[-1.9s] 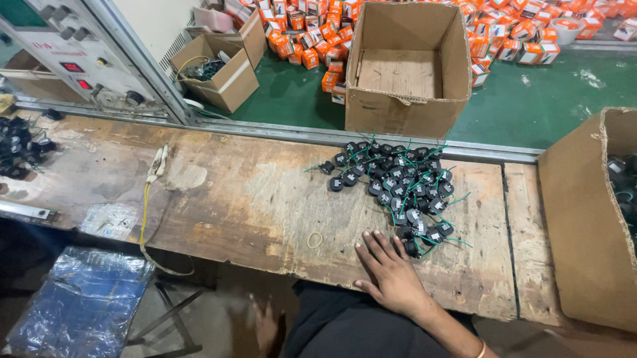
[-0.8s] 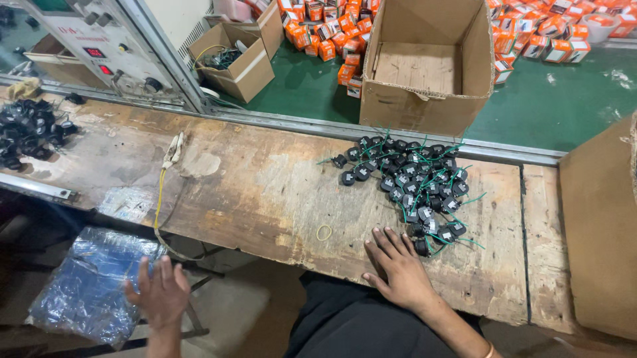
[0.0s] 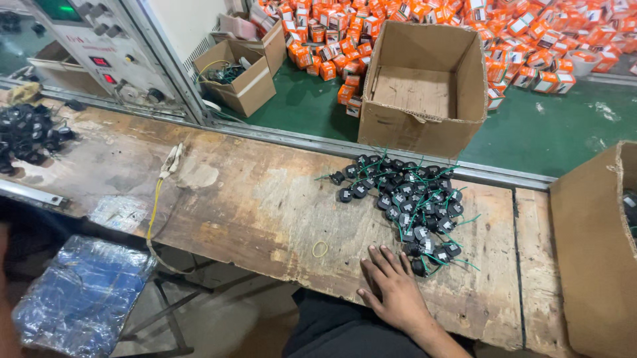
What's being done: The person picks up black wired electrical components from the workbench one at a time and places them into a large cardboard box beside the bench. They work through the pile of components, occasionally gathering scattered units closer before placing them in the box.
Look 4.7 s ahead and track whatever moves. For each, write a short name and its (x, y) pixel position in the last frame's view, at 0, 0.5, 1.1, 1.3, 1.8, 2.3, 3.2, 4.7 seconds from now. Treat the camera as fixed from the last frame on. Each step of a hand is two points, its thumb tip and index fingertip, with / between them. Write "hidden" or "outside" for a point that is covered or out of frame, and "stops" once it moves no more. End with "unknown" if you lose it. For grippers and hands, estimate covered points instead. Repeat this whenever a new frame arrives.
black wired component: (344, 195) (344, 195) (349, 198) (350, 221) (388, 260) (397, 271) (389, 280) (403, 285)
black wired component: (337, 178) (337, 178) (337, 178) (337, 178) (337, 178) (337, 178) (362, 204) (411, 276)
left hand: (60, 228)/(44, 205) (245, 252)/(241, 230) (356, 206)/(355, 187) (360, 224)/(360, 206) (383, 247)/(384, 242) (396, 278)/(392, 267) (352, 200)/(350, 196) (393, 275)/(403, 270)
right hand: (360, 291)/(364, 259) (361, 292)/(365, 262) (368, 287)/(367, 268) (368, 289)/(366, 272) (378, 284)/(393, 251) (386, 280)/(393, 261) (384, 287)/(382, 266) (389, 282)/(397, 258)

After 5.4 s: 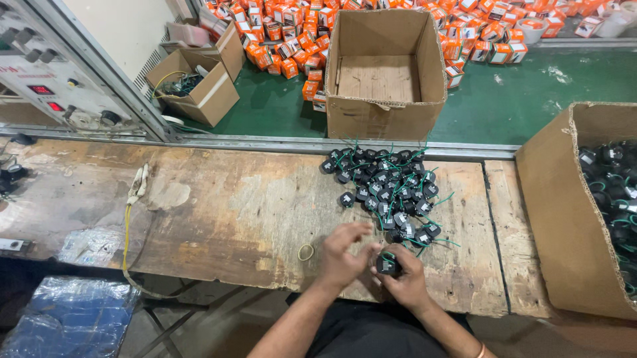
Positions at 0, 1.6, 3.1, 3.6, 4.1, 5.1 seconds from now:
black wired component: (346, 200) (381, 265) hidden hidden hidden hidden
black wired component: hidden hidden (365, 220) (364, 223) (333, 207) (386, 277)
left hand: (372, 242)/(367, 231) (376, 251)/(369, 245) (361, 215)/(362, 209) (358, 216)/(358, 210) (337, 209)/(337, 201) (385, 261)/(376, 255)

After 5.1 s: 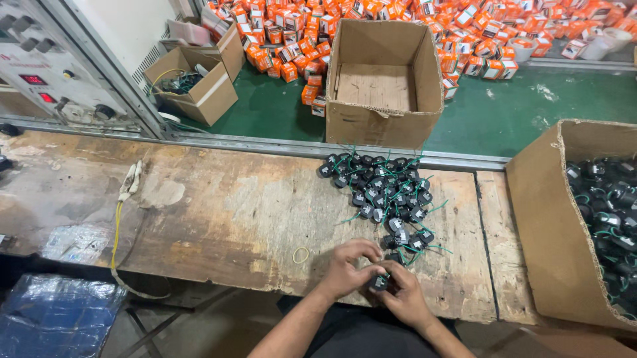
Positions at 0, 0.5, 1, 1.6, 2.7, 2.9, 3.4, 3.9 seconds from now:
black wired component: (379, 281) (385, 277) (388, 278) (397, 280) (390, 285) (401, 276) (396, 286) (406, 296)
black wired component: (358, 199) (365, 212) (350, 222) (392, 272) (390, 285) (401, 276) (396, 286) (406, 296)
black wired component: hidden hidden (359, 199) (359, 199) (335, 197) (347, 213) (390, 279) (406, 295)
left hand: (379, 266)/(370, 260) (363, 219)/(359, 209) (347, 214)/(340, 198) (383, 273)/(382, 266) (333, 181)/(336, 174) (342, 202)/(344, 195) (383, 279)/(377, 271) (371, 233)/(364, 223)
right hand: (375, 288)/(378, 267) (379, 287)/(373, 268) (376, 285)/(377, 257) (381, 280)/(385, 263) (378, 286)/(375, 276) (383, 281)/(386, 262) (380, 288)/(385, 269) (382, 295)/(393, 282)

